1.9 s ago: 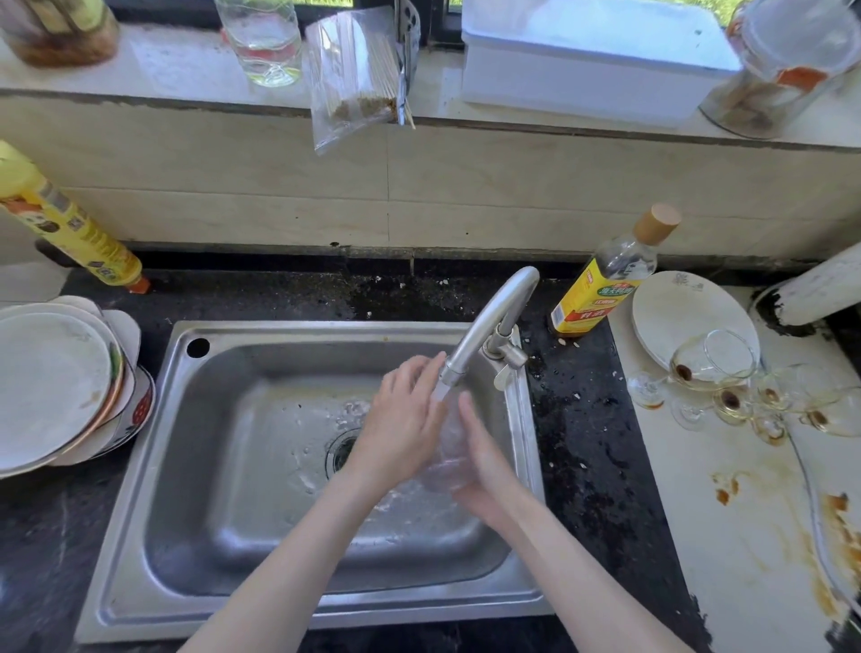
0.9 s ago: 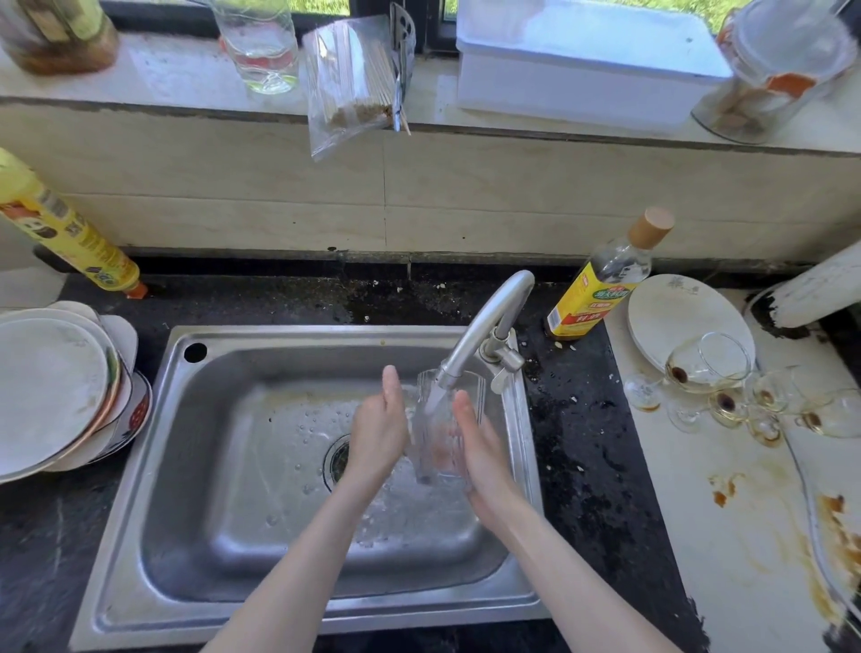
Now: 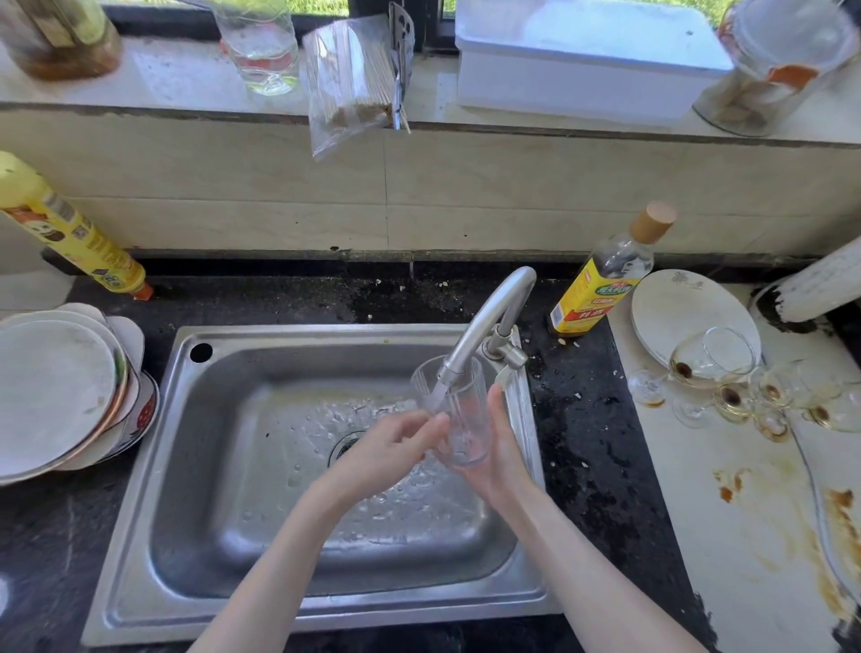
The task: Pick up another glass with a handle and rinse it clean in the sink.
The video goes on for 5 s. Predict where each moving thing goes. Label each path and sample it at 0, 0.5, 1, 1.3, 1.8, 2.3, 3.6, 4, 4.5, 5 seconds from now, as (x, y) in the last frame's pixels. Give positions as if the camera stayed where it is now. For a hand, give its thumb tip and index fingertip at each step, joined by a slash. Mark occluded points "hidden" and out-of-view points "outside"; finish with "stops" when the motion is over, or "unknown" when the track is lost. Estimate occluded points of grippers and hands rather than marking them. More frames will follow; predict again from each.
clear ribbed glass mug with handle: (455, 411) (461, 419) (435, 413) (431, 429) (441, 413) (452, 423) (443, 422) (461, 406) (459, 419) (458, 413)
left hand: (445, 411)/(457, 444) (433, 421)/(427, 430) (417, 433)/(411, 447) (430, 465)/(432, 451) (442, 448)/(435, 449) (451, 477)/(439, 448) (474, 441)/(492, 433) (484, 429)/(465, 417) (473, 447)/(460, 442) (473, 426)/(473, 430)
right hand: (494, 383)/(425, 397) (488, 382)/(438, 402) (457, 432)/(456, 463) (458, 412)/(475, 444) (480, 387)/(459, 395) (462, 393)/(447, 402) (470, 384)/(442, 404) (465, 388)/(443, 406) (473, 389)/(450, 409) (461, 389)/(439, 406)

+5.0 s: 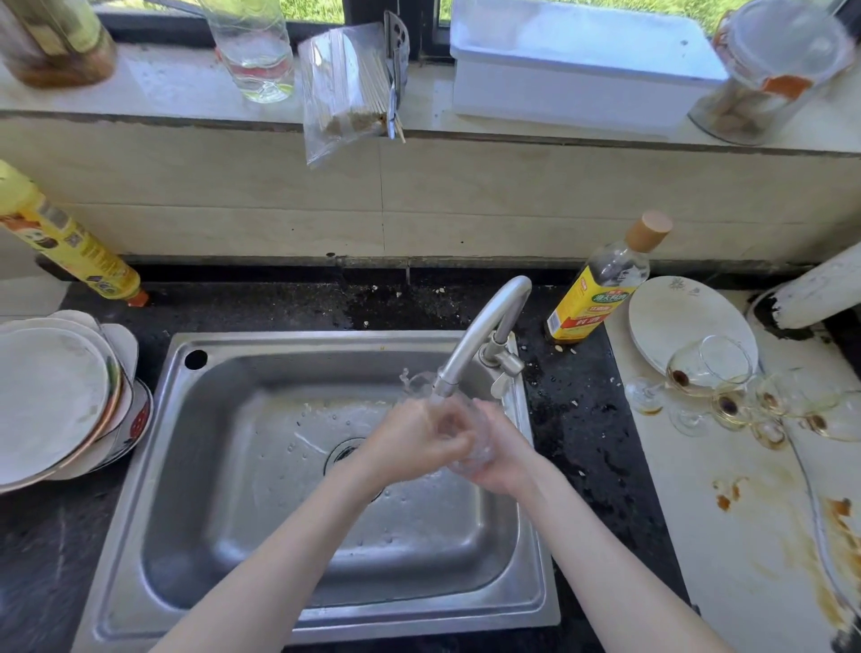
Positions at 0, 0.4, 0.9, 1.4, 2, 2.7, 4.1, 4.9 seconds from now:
metal faucet lever: (506, 377) (506, 377) (506, 377) (506, 377) (506, 377) (506, 377) (505, 378) (517, 360)
left hand: (468, 437)/(468, 441) (425, 369)/(442, 406) (440, 380)/(424, 415) (458, 425)/(453, 432) (452, 449)/(440, 432) (455, 456)/(435, 388) (450, 436)/(434, 378) (460, 429)/(452, 378)
right hand: (457, 398)/(435, 416) (453, 398)/(448, 397) (462, 386)/(440, 398) (475, 392)/(440, 414) (477, 406)/(449, 431) (447, 410)/(430, 416) (488, 395)/(479, 397) (521, 367)/(509, 372)

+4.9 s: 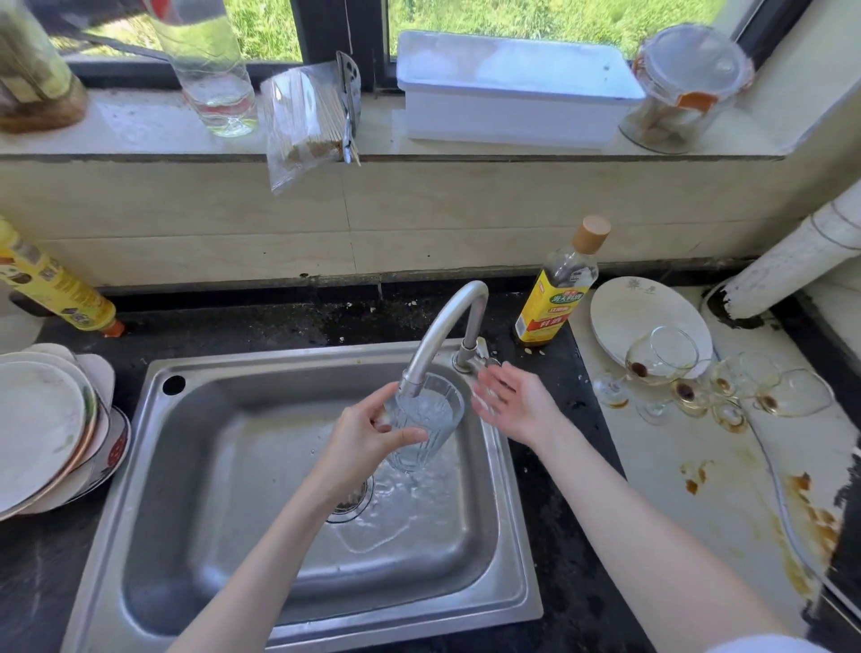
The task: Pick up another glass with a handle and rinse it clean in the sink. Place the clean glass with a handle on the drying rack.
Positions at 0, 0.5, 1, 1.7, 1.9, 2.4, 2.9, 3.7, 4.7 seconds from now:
clear ribbed glass mug with handle: (422, 420) (427, 436) (426, 450) (424, 457) (424, 462) (435, 498) (460, 532) hidden hidden
left hand: (429, 428)/(418, 380) (423, 447)/(405, 408) (426, 466)/(396, 425) (412, 511)/(396, 455) (426, 520)/(406, 437) (449, 553)/(417, 469) (470, 614)/(440, 463) unknown
right hand: (488, 369)/(478, 374) (450, 418)/(415, 437) (458, 398)/(444, 409) (458, 462)/(447, 471) (460, 472)/(450, 478) (465, 505)/(454, 509) (509, 565)/(490, 543) unknown

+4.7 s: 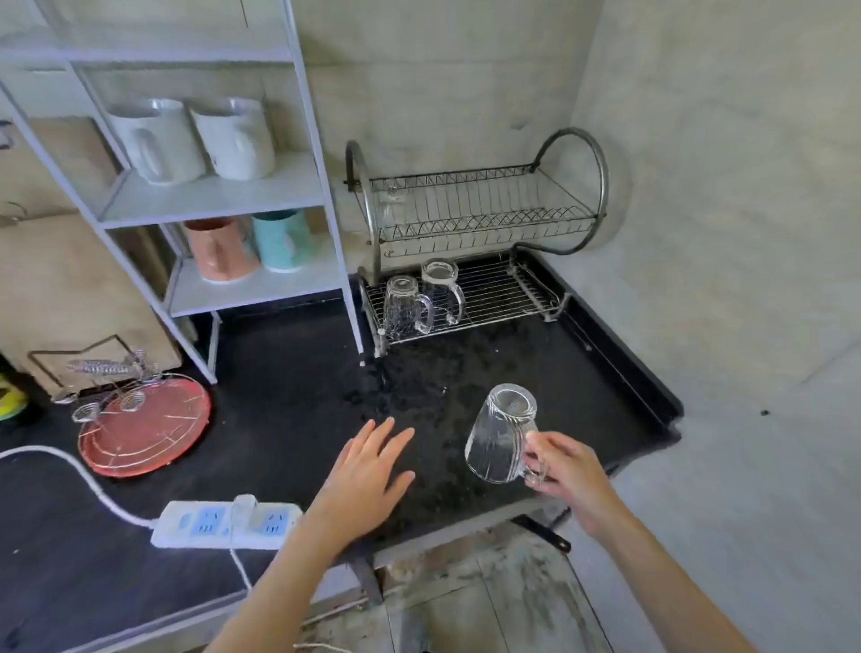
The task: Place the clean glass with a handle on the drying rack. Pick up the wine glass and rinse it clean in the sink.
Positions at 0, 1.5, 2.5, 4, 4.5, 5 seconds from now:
clear ribbed glass mug with handle: (502, 434) (476, 285) hidden hidden hidden hidden
left hand: (413, 463)/(411, 420) (406, 350)/(382, 318) outside outside outside unknown
right hand: (526, 436)/(518, 450) (486, 306)/(495, 292) outside outside outside unknown

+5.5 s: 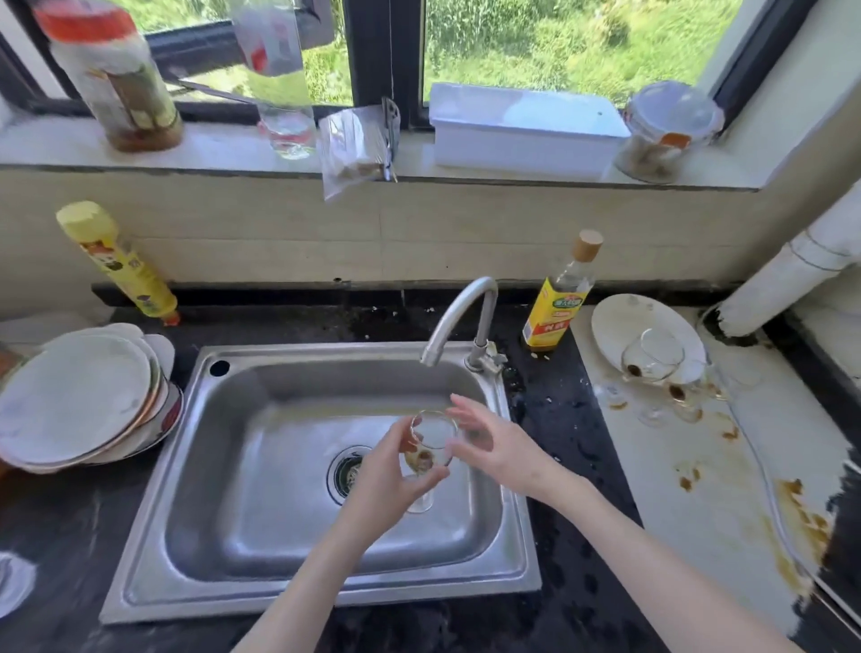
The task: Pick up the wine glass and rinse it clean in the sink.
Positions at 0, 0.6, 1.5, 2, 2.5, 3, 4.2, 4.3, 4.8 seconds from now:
small stemmed wine glass: (426, 451) (420, 395) (416, 410) (425, 432) (418, 408) (416, 390) (424, 417) (422, 408) (415, 393)
left hand: (447, 470)/(426, 421) (436, 441)/(420, 398) (436, 452)/(414, 413) (428, 437)/(431, 457) (432, 423)/(418, 411) (425, 439)/(414, 393) (415, 413)/(416, 422) (406, 407)/(411, 416) (408, 390)/(407, 388)
right hand: (440, 444)/(445, 397) (485, 384)/(484, 360) (469, 410)/(476, 377) (433, 435)/(426, 453) (425, 421)/(415, 415) (425, 417)/(415, 401) (428, 394)/(417, 421) (431, 388)/(415, 422) (416, 379)/(403, 398)

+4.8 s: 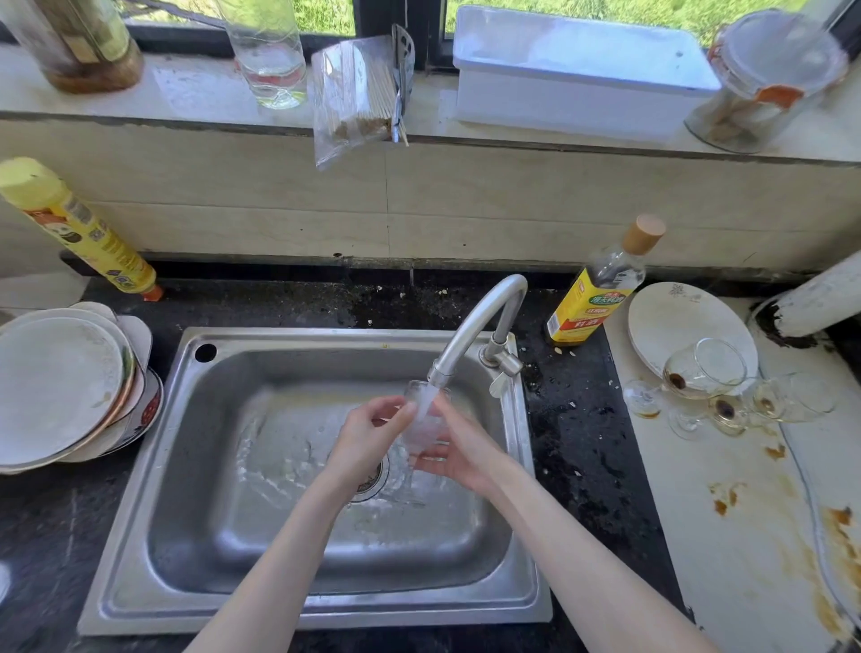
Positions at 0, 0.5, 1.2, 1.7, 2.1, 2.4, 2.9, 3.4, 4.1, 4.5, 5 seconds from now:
small stemmed wine glass: (420, 432) (421, 431) (432, 425) (436, 426) (415, 426) (430, 428) (438, 445) (446, 442) (440, 439) (442, 448) (444, 446)
left hand: (413, 402)/(413, 395) (416, 430)/(416, 393) (449, 434)/(430, 378) (428, 474)/(420, 436) (399, 461)/(408, 459) (399, 427)/(393, 385) (429, 444)/(426, 439) (435, 464)/(447, 465) (437, 453)/(436, 441) (438, 471)/(448, 459) (430, 462)/(422, 449)
right hand: (423, 388)/(407, 410) (423, 416)/(420, 395) (455, 413)/(415, 422) (470, 379)/(443, 394) (422, 405)/(415, 395) (431, 400)/(421, 408) (408, 416)/(403, 420) (444, 378)/(407, 414) (426, 387)/(405, 413) (439, 390)/(404, 433) (443, 391)/(405, 430)

